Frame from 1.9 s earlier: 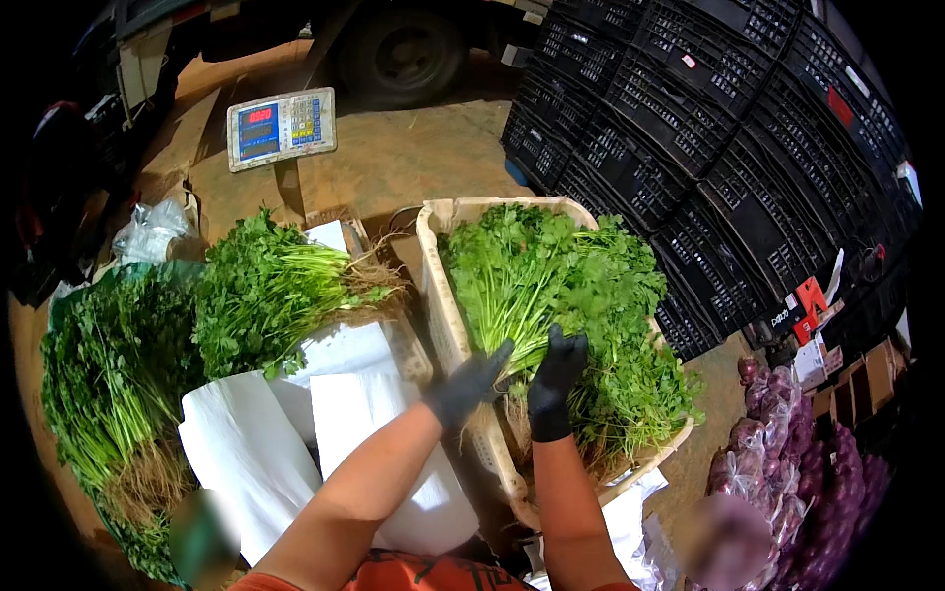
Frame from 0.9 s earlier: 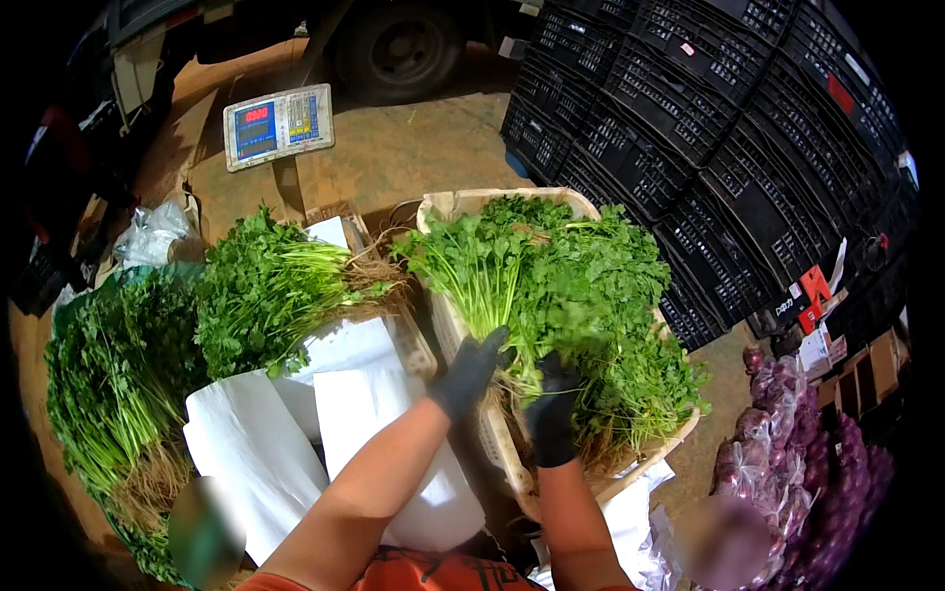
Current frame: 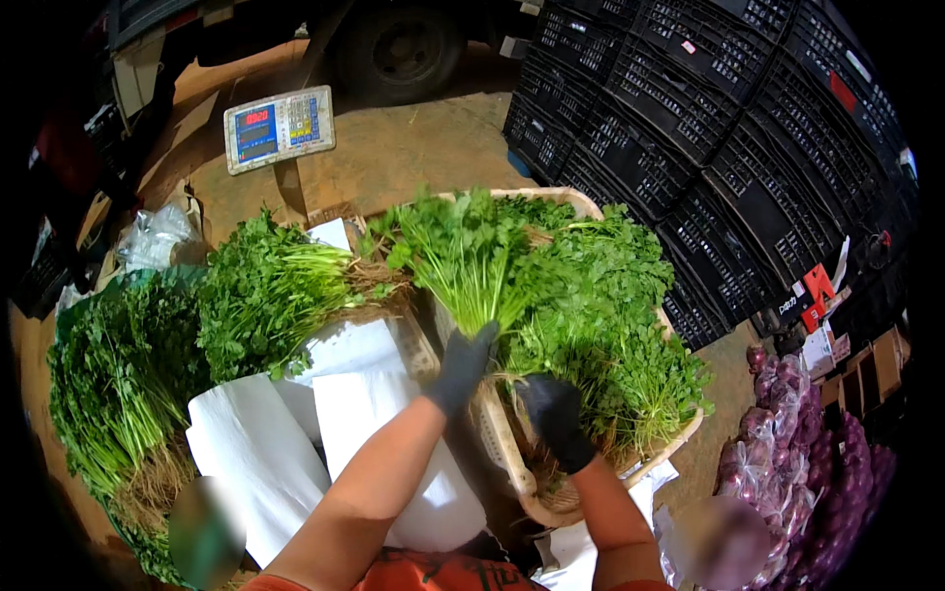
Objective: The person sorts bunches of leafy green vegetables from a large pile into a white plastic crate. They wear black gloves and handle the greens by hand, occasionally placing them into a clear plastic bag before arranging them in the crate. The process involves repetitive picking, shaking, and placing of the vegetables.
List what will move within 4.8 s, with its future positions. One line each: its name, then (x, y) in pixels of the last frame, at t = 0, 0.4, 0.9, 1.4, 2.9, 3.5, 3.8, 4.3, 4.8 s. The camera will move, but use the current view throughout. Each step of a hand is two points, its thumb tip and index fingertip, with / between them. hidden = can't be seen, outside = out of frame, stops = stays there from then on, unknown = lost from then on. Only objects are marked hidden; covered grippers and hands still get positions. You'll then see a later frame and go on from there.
small bunch of leafy greens: (470, 281) (495, 283) (502, 285) (576, 300) hidden hidden hidden hidden hidden
long-stemmed bunch of leafy greens: hidden hidden hidden hidden hidden (141, 409) (108, 427) (109, 437) (111, 426)
left hand: (496, 327)/(492, 331) (512, 331)/(497, 326) (517, 340)/(505, 323) (527, 360)/(523, 318) (224, 401)/(200, 379) (161, 445)/(147, 447) (146, 468)/(131, 463) (141, 464)/(125, 469) (119, 472)/(105, 471)
right hand: (527, 383)/(530, 375) (611, 365)/(631, 332) (559, 331)/(566, 334) (543, 327)/(524, 316) (269, 274)/(261, 234) (161, 390)/(180, 385) (122, 456)/(125, 437) (129, 449)/(133, 434) (130, 430)/(133, 435)

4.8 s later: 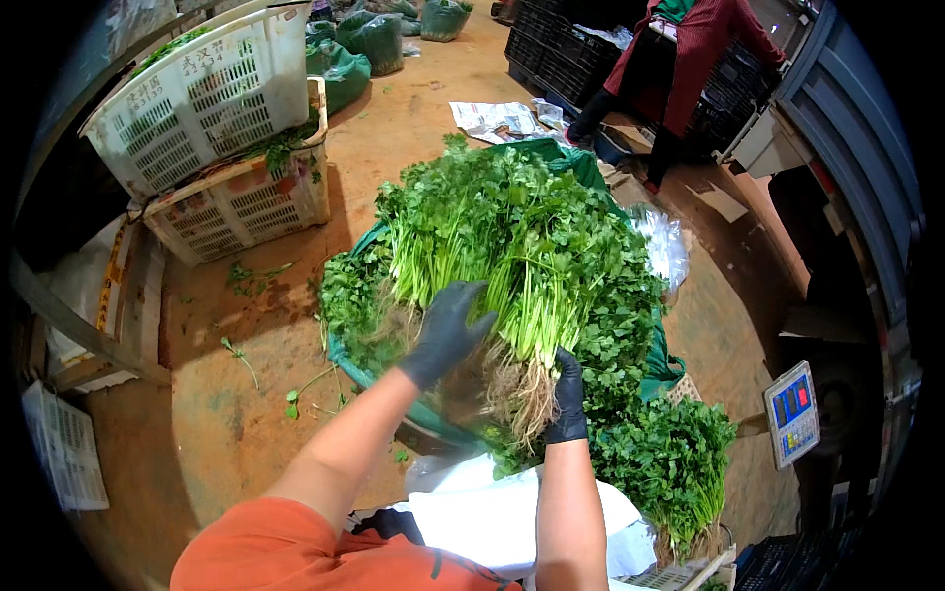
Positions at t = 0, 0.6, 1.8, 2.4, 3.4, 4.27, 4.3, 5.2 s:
long-stemmed bunch of leafy greens: (546, 303) (585, 308) outside outside outside outside stops
left hand: (497, 318)/(490, 290) (527, 311)/(525, 281) outside outside outside outside outside outside
right hand: (557, 347)/(542, 338) (584, 353)/(568, 350) outside outside outside outside outside outside

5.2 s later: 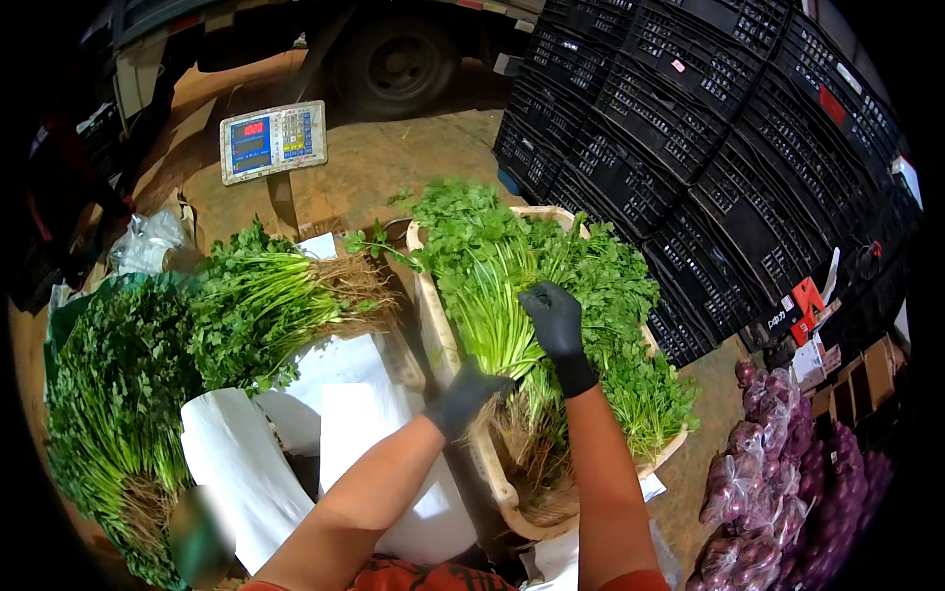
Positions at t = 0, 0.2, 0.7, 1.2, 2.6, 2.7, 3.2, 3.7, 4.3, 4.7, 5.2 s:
long-stemmed bunch of leafy greens: (495, 303) (495, 300) (490, 297) (498, 297) (489, 302) (483, 298) (488, 298) (497, 308) (500, 308) (587, 336) (571, 339)
left hand: (506, 381)/(504, 355) (507, 379)/(492, 356) (511, 378)/(495, 350) (513, 376)/(497, 353) (503, 373)/(494, 346) (508, 371)/(503, 343) (499, 369)/(495, 347) (495, 374)/(496, 350) (500, 372)/(492, 345) (536, 398)/(539, 363) (547, 404)/(529, 369)
right hand: (523, 298)/(529, 293) (547, 309)/(551, 308) (537, 289)/(539, 300) (544, 296)/(551, 290) (531, 371)/(556, 317) (512, 373)/(528, 318) (512, 368)/(519, 357) (505, 380)/(500, 377) (583, 425)/(595, 390) (560, 374)/(537, 362) (550, 391)/(544, 389)

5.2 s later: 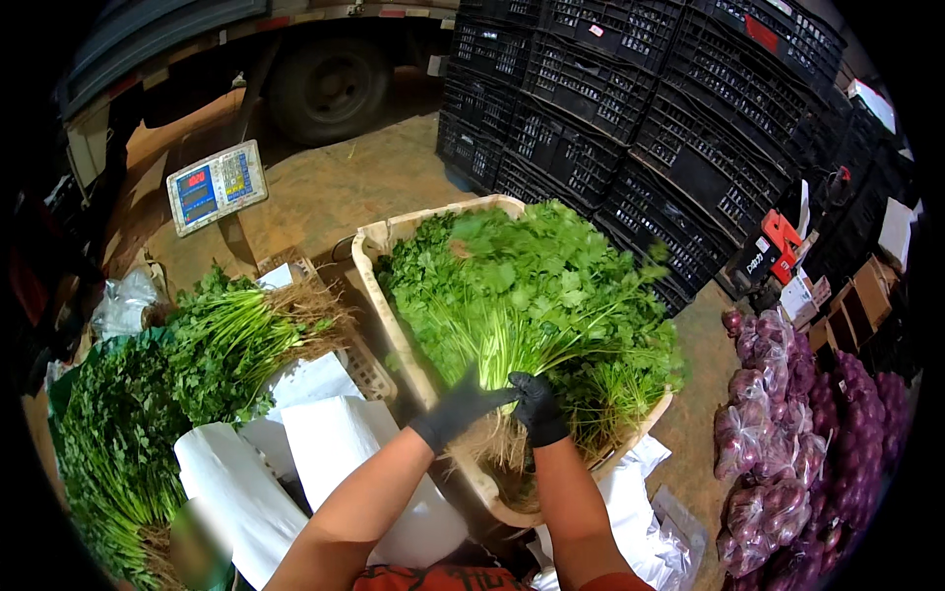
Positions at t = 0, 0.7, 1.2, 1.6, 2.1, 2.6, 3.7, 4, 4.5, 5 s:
long-stemmed bunch of leafy greens: (524, 322) (488, 330) (469, 336) (467, 332) (455, 325) (480, 329) (450, 328) (460, 325) (549, 326) (617, 336)
left hand: (510, 391)/(490, 359) (480, 407)/(494, 389) (481, 390)/(490, 386) (479, 385)/(488, 386) (474, 394)/(483, 380) (477, 403)/(489, 400) (470, 403)/(486, 399) (458, 396)/(474, 390) (501, 412)/(497, 372) (561, 442)/(559, 384)
right hand: (512, 377)/(507, 376) (505, 389)/(515, 366) (510, 369)/(516, 376) (511, 382)/(521, 379) (632, 367)/(646, 363) (515, 373)/(528, 355) (457, 330)/(466, 318) (561, 305)/(565, 311) (500, 395)/(504, 368) (630, 375)/(608, 375)

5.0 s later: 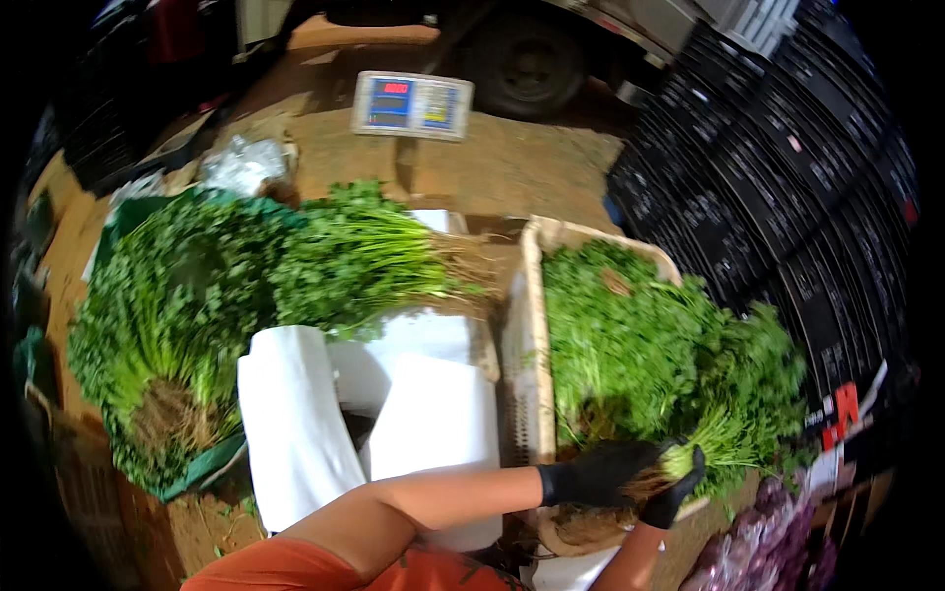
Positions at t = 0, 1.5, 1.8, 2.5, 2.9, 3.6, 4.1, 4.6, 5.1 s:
long-stemmed bunch of leafy greens: (723, 421) (620, 335) stops
large bundle of rooted greens: (372, 263) (372, 263) (372, 263) (372, 263) (350, 271) (355, 295) (376, 226) (360, 254) (384, 257)
white wrapping paper sheet: (406, 340) (406, 340) (394, 358) (392, 236) (365, 234) (378, 285) (395, 245) (381, 267) (406, 270)
left hand: (633, 490)/(660, 440) (354, 400)/(334, 385) (378, 413)/(375, 399) (333, 218)/(354, 201) (384, 257)/(370, 229) (355, 303)/(376, 253) (406, 205)/(406, 192) (415, 264)/(403, 230) (424, 265)/(414, 257)
right hand: (703, 457)/(687, 449) (596, 343)/(589, 336) (639, 374)/(653, 363) (465, 280)/(466, 257) (369, 239)/(375, 216) (381, 271)/(373, 282) (413, 231)/(412, 223) (411, 253)/(407, 262) (505, 259)/(508, 235)

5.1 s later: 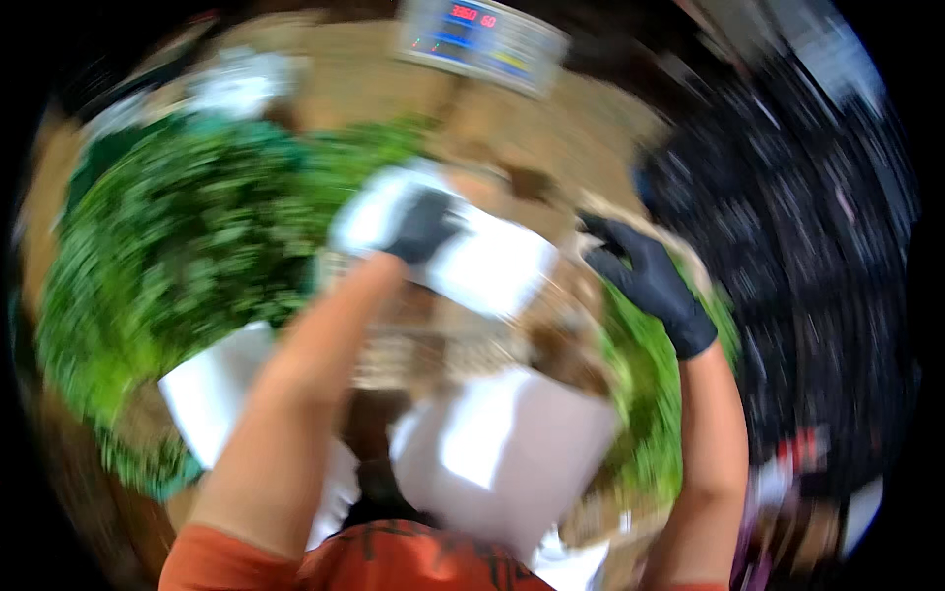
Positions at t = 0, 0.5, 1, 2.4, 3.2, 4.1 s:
white wrapping paper sheet: (450, 244) (437, 231) stops
clear plastic bag: hidden (591, 587) (591, 587) outside (701, 557) (433, 160)
left hand: (459, 226)/(443, 211) (390, 165)/(398, 138) (285, 115)/(297, 102) (374, 182)/(394, 165) (567, 337)/(590, 289) (239, 252)/(265, 232)
right hand: (587, 263)/(588, 228) (584, 550)/(575, 562) (494, 587)/outside (525, 590)/outside (738, 542)/(740, 533) (532, 386)/(546, 367)

